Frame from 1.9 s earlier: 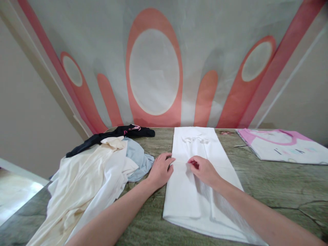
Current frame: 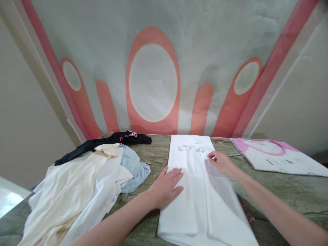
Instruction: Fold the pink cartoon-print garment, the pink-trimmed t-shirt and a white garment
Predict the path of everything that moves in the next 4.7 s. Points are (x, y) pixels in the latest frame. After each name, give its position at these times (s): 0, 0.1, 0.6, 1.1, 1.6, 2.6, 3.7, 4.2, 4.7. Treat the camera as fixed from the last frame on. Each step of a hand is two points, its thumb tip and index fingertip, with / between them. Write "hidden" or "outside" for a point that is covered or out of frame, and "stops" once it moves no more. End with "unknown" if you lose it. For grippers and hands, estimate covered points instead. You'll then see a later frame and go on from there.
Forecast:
white garment: (198, 183) (198, 183) (197, 184) (201, 185) (201, 185) (201, 185) (202, 185) (200, 175) (200, 167)
left hand: (182, 189)/(186, 177) (186, 188)/(189, 178) (204, 154)/(202, 150) (204, 171)/(207, 161) (198, 211)/(200, 188) (172, 203)/(187, 202) (184, 203)/(189, 186) (190, 182)/(190, 165) (192, 172)/(191, 159)
right hand: (210, 159)/(208, 158) (214, 167)/(211, 164) (215, 203)/(207, 182) (222, 229)/(209, 199) unknown

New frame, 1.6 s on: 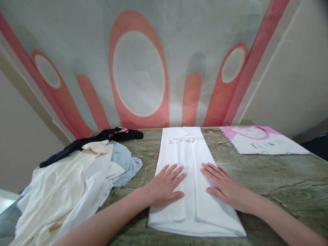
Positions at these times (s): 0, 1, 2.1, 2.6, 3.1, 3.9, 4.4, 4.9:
white garment: (188, 174) (188, 174) (189, 173) (188, 164) (189, 157) (187, 157) stops
left hand: (184, 196)/(187, 176) (160, 192)/(174, 190) (171, 191)/(176, 175) (179, 172)/(179, 156) (181, 162)/(180, 150) (180, 167)/(182, 157) (177, 185)/(174, 178) (164, 186)/(165, 187)

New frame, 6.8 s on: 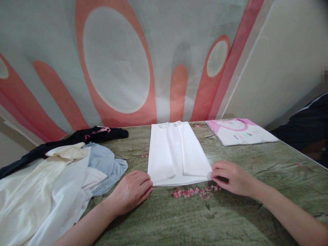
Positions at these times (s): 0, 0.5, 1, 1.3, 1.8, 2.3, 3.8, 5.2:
left hand: (151, 187)/(152, 188) (150, 185)/(151, 186) (143, 184)/(145, 185) (145, 187)/(147, 186) (150, 187)/(151, 182) (149, 187)/(151, 180) (149, 190)/(153, 187) (182, 176)/(183, 176)
right hand: (216, 178)/(214, 181) (218, 177)/(217, 181) (213, 181)/(212, 183) (200, 176)/(196, 177) (179, 178)/(174, 175) (179, 173)/(177, 175) (194, 163)/(190, 164) (213, 177)/(205, 174)

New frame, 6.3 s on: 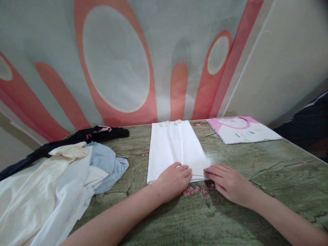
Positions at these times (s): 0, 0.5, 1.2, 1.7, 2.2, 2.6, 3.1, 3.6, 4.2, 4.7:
white garment: (177, 152) (177, 152) (177, 152) (178, 152) (175, 153) (175, 153) (174, 153) (173, 154) (175, 168) (176, 171)
left hand: (188, 181)/(192, 178) (190, 181)/(186, 181) (190, 186)/(188, 186) (177, 186)/(176, 183) (157, 185)/(158, 186) (156, 186)/(154, 188) (155, 190)/(156, 187) (155, 191)/(159, 183) (161, 230)/(156, 229) (161, 205)/(168, 192)
right hand: (216, 181)/(205, 177) (208, 180)/(203, 179) (209, 182)/(205, 183) (211, 183)/(204, 182) (190, 186)/(186, 185) (172, 184)/(173, 187) (175, 183)/(175, 186) (182, 173)/(177, 158) (193, 213)/(182, 187) (198, 210)/(187, 189)

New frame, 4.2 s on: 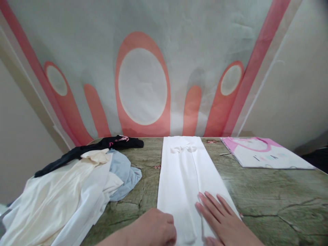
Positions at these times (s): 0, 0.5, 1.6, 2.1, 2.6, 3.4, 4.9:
white garment: (191, 184) (192, 187) (192, 187) (194, 189) (193, 183) (189, 167) (192, 183)
left hand: outside (177, 221)/(183, 209) (162, 217)/(174, 206) outside (170, 222)/(178, 227) (173, 178)/(174, 168) (178, 175)/(176, 172)
right hand: (209, 240)/(196, 207) (215, 238)/(202, 210) (233, 206)/(218, 200) unknown

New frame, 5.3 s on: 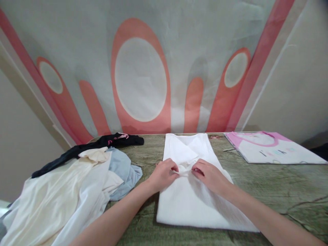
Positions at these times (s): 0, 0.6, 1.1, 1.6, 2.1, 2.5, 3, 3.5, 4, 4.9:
left hand: (177, 175)/(177, 172) (186, 185)/(190, 171) (181, 177)/(182, 164) (181, 178)/(185, 171) (182, 178)/(178, 164) (183, 180)/(178, 164) (182, 181)/(179, 165) (181, 181)/(180, 165) (194, 170)/(198, 166) (160, 164)/(159, 163)
right hand: (195, 172)/(193, 174) (192, 185)/(183, 176) (194, 153)/(196, 155) (196, 152)/(196, 153) (183, 154)/(181, 147) (173, 152)/(173, 145) (168, 144)/(169, 138) (201, 143)/(197, 140) (208, 158)/(204, 159) (217, 161)/(219, 162)

